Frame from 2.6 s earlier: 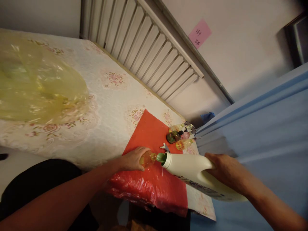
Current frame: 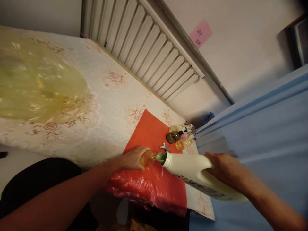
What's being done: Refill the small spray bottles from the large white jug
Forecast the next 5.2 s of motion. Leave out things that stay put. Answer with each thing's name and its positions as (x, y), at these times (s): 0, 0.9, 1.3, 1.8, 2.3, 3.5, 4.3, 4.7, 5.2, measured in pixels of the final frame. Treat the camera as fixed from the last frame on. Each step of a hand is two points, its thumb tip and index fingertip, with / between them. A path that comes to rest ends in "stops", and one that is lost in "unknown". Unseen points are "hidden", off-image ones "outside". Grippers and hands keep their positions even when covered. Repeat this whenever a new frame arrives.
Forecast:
large white jug: (201, 175) (201, 174) (201, 174) (201, 176) (201, 175) (193, 180) (171, 138) (160, 135) (157, 135)
right hand: (211, 167)/(209, 167) (211, 167)/(210, 168) (211, 166)/(209, 167) (211, 166)/(209, 169) (210, 167)/(208, 168) (204, 174)/(203, 173) (181, 141)/(182, 144) (168, 140)/(168, 141) (164, 141)/(166, 140)

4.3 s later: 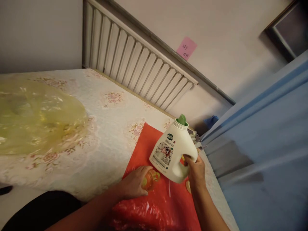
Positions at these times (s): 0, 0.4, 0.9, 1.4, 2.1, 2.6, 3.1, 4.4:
large white jug: (172, 153) (162, 150) (159, 151) (163, 150) stops
small clear yellow bottle: (150, 179) (149, 181) (145, 183) (139, 189) (166, 189) (166, 190) (165, 192) (168, 193)
grey and white trigger spray head with tube: (170, 162) (170, 162) (170, 162) (170, 162) (171, 162) (169, 162) (192, 161) (173, 178)
left hand: (144, 194)/(153, 169) (144, 195)/(154, 170) (143, 198)/(148, 170) (140, 200)/(139, 172) (166, 202)/(164, 175) (165, 205)/(164, 177) (167, 205)/(164, 176) (170, 206)/(171, 182)
right hand: (184, 155)/(186, 157) (170, 155)/(171, 156) (166, 157)/(168, 155) (189, 182)/(186, 179) (179, 168)/(178, 172) (175, 163)/(175, 162) (204, 172)/(199, 172) (181, 191)/(179, 183)

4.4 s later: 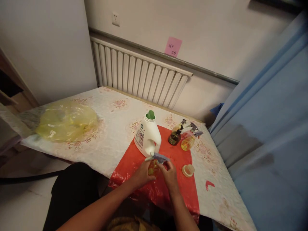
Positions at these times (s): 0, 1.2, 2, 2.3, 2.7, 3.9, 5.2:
small clear yellow bottle: (154, 169) (153, 170) (153, 170) (151, 170) (152, 169) (164, 167) (179, 147)
grey and white trigger spray head with tube: (159, 158) (156, 159) (154, 158) (154, 157) (156, 156) (165, 161) (184, 138)
left hand: (155, 178)/(157, 161) (156, 177)/(156, 162) (155, 175)/(157, 163) (154, 176)/(155, 162) (153, 176)/(155, 161) (164, 172)/(166, 159) (146, 173)/(148, 165)
right hand: (159, 164)/(159, 159) (155, 166)/(156, 159) (155, 165)/(155, 160) (155, 166)/(154, 160) (155, 166)/(155, 158) (163, 170)/(166, 156) (182, 141)/(183, 141)

